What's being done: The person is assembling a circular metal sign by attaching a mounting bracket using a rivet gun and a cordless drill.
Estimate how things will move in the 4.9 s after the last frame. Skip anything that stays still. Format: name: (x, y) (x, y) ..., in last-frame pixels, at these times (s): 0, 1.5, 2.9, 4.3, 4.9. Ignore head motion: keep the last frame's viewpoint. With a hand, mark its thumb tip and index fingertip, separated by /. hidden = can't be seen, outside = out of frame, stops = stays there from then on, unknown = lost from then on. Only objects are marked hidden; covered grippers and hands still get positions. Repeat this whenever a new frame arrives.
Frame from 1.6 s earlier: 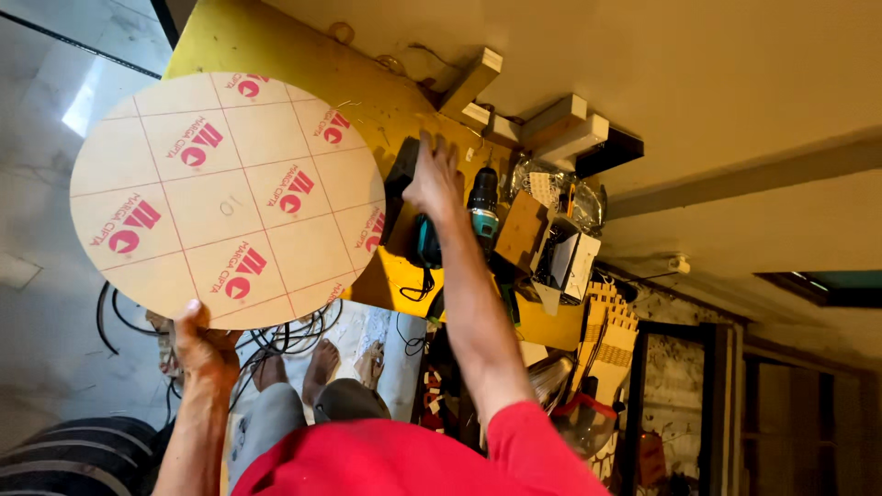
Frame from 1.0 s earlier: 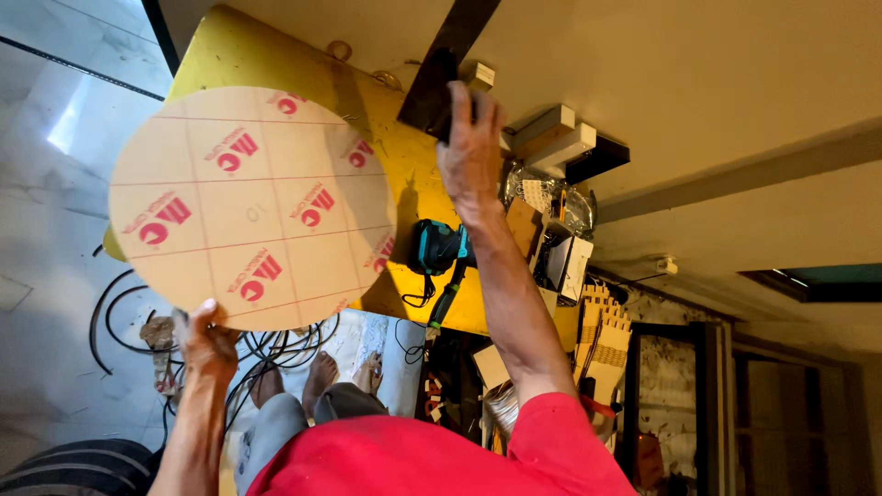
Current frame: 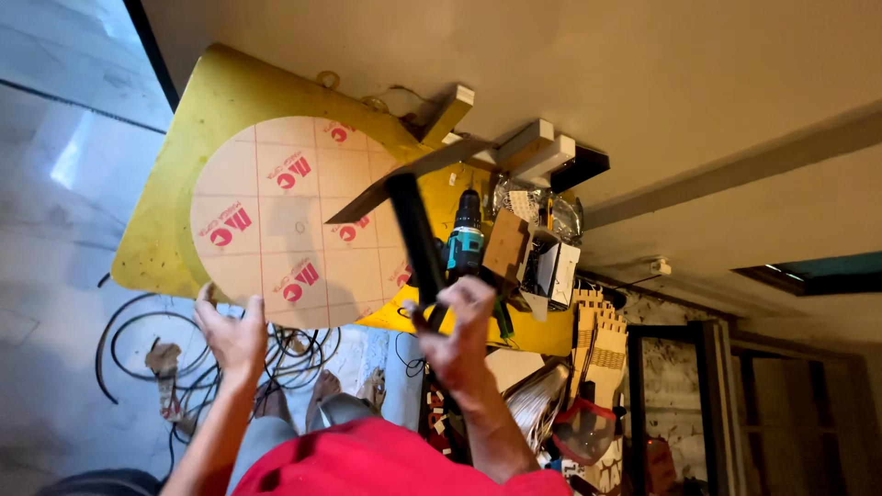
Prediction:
black metal mounting bracket with plates: (416, 237) (447, 334) (438, 315) (412, 311) (354, 298)
left hand: (263, 299)/(227, 288) (435, 314)/(442, 309) (420, 299)/(435, 287) (394, 301)/(401, 321) (405, 304)/(369, 286)
right hand: (410, 305)/(440, 294) (466, 286)/(450, 308) (423, 296)/(436, 290) (424, 310)/(417, 310) (421, 325)/(422, 322)

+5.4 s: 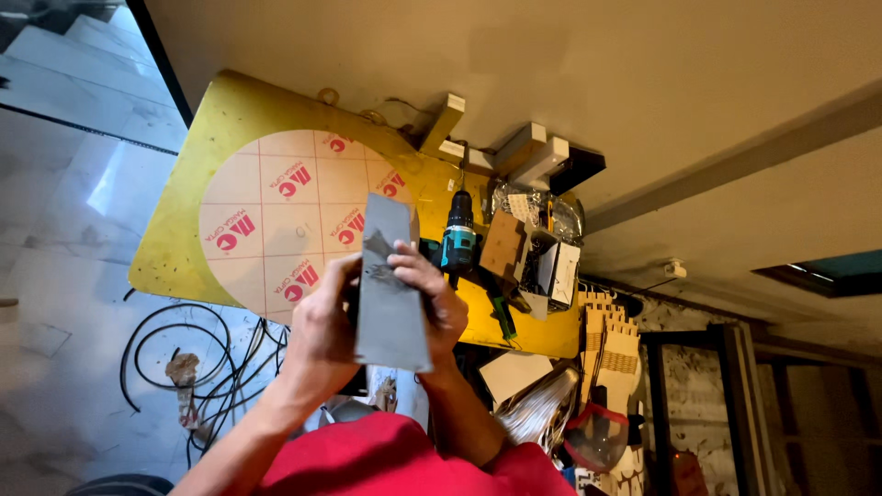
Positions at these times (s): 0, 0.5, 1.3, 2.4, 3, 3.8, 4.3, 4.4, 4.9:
black metal mounting bracket with plates: (390, 292) (386, 317) (404, 314) (414, 326) (424, 332) (345, 340) (318, 337) (312, 336) (294, 326)
left hand: (375, 313)/(374, 271) (374, 295)/(396, 280) (406, 311)/(395, 327) (413, 343)/(405, 327) (412, 335)/(400, 338) (365, 349)/(386, 313) (377, 341)/(380, 332) (378, 340)/(377, 334) (365, 345)/(368, 328)
right hand: (402, 285)/(394, 276) (391, 291)/(391, 290) (407, 299)/(409, 305) (400, 361)/(438, 338) (416, 371)/(439, 338) (438, 332)/(433, 291) (394, 339)/(423, 343) (395, 338)/(419, 342) (392, 335)/(408, 333)

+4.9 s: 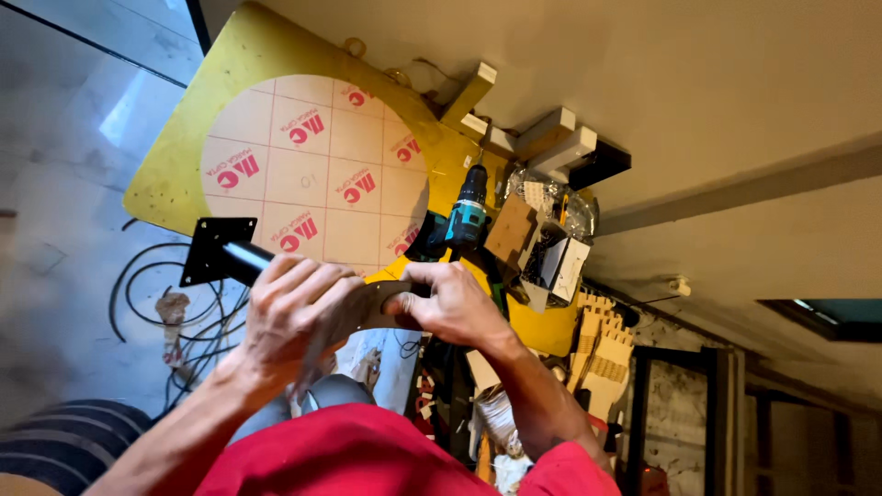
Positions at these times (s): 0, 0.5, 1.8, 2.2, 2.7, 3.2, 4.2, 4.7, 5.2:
black metal mounting bracket with plates: (278, 278) (262, 280) (304, 272) (273, 261) (273, 281) (259, 273) (215, 257) (207, 254) (215, 247)
left hand: (351, 310)/(356, 292) (327, 294)/(341, 292) (367, 294)/(364, 300) (360, 305)/(343, 261) (336, 318)/(337, 295) (333, 297)/(322, 292) (289, 260)/(283, 271) (293, 258)/(280, 267) (299, 267)/(286, 275)
right hand: (381, 304)/(397, 305) (388, 301)/(406, 288) (375, 301)/(363, 307) (366, 268)/(365, 279) (363, 304)/(365, 293) (361, 282)/(366, 286) (352, 246)/(367, 233) (351, 237)/(375, 228) (337, 264)/(345, 220)

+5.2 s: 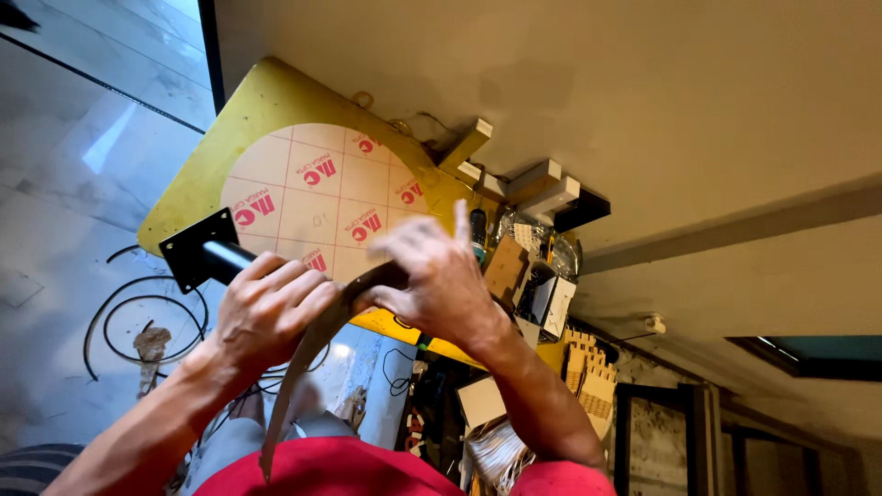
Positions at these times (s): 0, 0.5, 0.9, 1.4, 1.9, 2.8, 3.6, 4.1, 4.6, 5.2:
round sign box with paper-covered face: (324, 214) (324, 214) (324, 214) (324, 214) (324, 214) (324, 214) (313, 207) (275, 182) (304, 169) (377, 194)
black metal mounting bracket with plates: (262, 276) (259, 277) (286, 297) (327, 318) (343, 320) (508, 275) (470, 280) (483, 276) (529, 289) (560, 245)
left hand: (341, 296)/(322, 303) (332, 308)/(313, 310) (355, 290)/(337, 281) (380, 290)/(367, 291) (358, 260)/(356, 268) (312, 356)/(312, 362) (303, 303)/(302, 309) (250, 231)/(205, 239) (324, 194)/(236, 143) (405, 261)/(339, 178)
right hand: (366, 294)/(376, 254) (362, 302)/(370, 274) (427, 275)/(409, 237) (417, 255)/(429, 241) (356, 311)/(369, 283) (479, 288)/(533, 274) (451, 298)/(495, 276) (466, 298)/(512, 272) (516, 316)/(561, 285) (553, 270)/(605, 236)

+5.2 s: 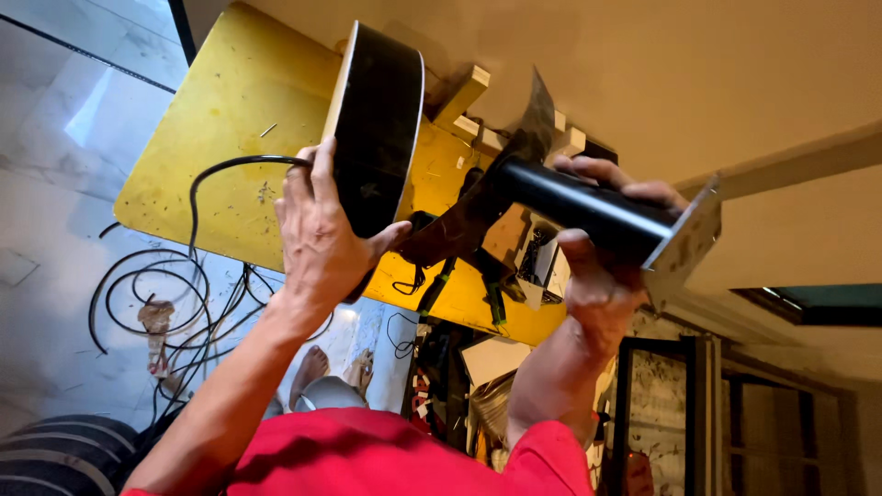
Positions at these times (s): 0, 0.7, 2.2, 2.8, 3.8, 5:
round sign box with paper-covered face: (369, 154) (338, 154) (285, 125) (325, 164) (416, 154) (350, 111)
black metal mounting bracket with plates: (579, 207) (438, 161) (401, 122) (411, 117) (540, 247) (424, 125)
left hand: (405, 227)/(327, 138) (329, 174)/(264, 116) (353, 176)/(337, 143) (354, 179)/(338, 141) (383, 206)/(360, 158) (335, 151)/(317, 107)
right hand: (570, 236)/(630, 195) (424, 185)/(449, 128) (369, 143)/(398, 103) (370, 152)/(394, 125) (501, 237)/(537, 208) (384, 137)/(403, 110)

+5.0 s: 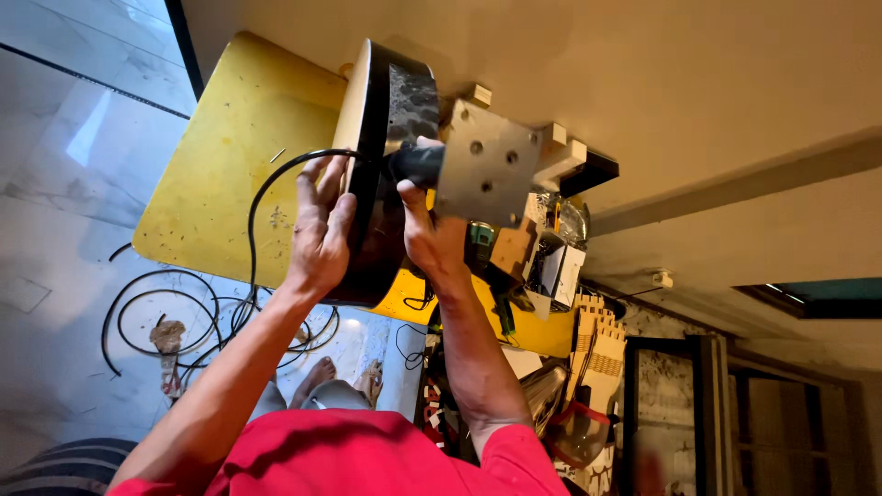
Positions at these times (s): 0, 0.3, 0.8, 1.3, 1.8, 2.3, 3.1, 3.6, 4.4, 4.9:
round sign box with paper-covered face: (379, 175) (375, 172) (372, 162) (370, 156) stops
black metal mounting bracket with plates: (438, 165) (425, 145) (423, 118) (425, 107) (424, 109) (425, 112) (428, 115) (423, 116) (420, 113) (417, 109)
left hand: (354, 192)/(335, 151) (356, 182)/(343, 139) (357, 164)/(353, 122) (358, 160)/(354, 119) (366, 150)/(360, 105) (366, 151)/(359, 105) (399, 169)/(357, 98) (398, 159)/(358, 96) (409, 159)/(362, 95) (411, 160)/(398, 86)
right hand: (400, 179)/(417, 150) (396, 171)/(416, 137) (395, 145)/(410, 136) (395, 136)/(410, 134) (396, 136)/(412, 130) (395, 136)/(407, 137) (393, 145)/(402, 128) (388, 155)/(404, 128) (353, 223)/(421, 172) (358, 222)/(424, 168)

